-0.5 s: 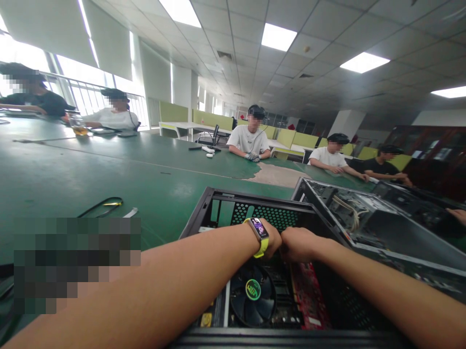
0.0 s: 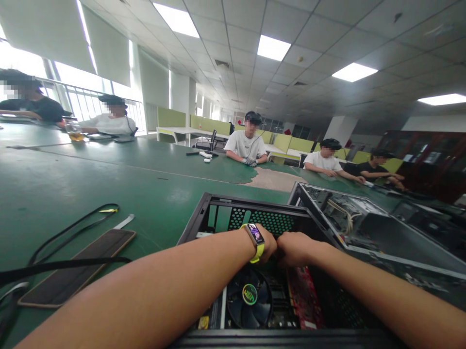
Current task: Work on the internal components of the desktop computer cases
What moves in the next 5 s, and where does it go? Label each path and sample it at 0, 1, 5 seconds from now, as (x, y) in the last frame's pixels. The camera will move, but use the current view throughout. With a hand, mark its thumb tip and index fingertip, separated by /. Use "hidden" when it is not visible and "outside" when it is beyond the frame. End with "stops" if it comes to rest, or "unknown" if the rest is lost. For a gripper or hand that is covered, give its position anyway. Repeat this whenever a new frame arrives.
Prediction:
black computer case with red card: (277, 278) (267, 252) (377, 172)
left hand: (256, 270)/(263, 260) (269, 244)/(255, 245) unknown
right hand: (284, 269)/(284, 260) (235, 281)/(241, 261) (357, 239)/(362, 250)

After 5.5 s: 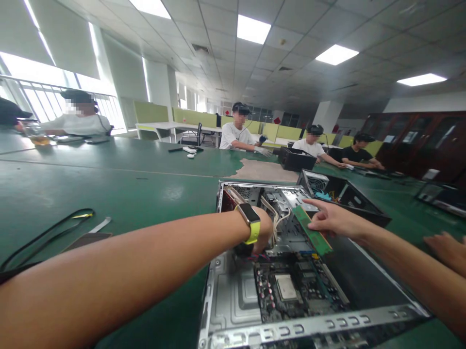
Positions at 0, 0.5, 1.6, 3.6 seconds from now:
green RAM stick: (312, 230) (301, 222) hidden hidden
black computer case with blue parts: (342, 200) (342, 200) (342, 200) (334, 212)
right hand: (307, 225)/(302, 205) (299, 233)/(299, 231) (303, 253)/(298, 253) (328, 194)/(335, 206)

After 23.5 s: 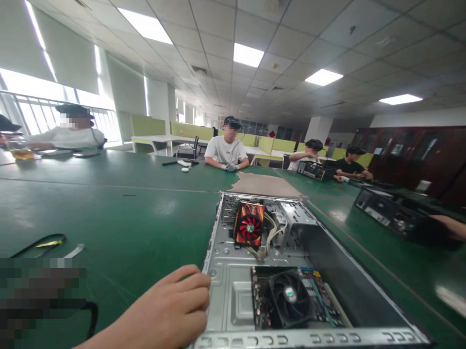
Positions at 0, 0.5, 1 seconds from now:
silver computer case with red fan: (291, 271) (281, 271) (281, 271)
black CPU cooler fan: (289, 296) (269, 312) (248, 311)
left hand: outside (294, 331)/(289, 292) (276, 292)/(271, 281)

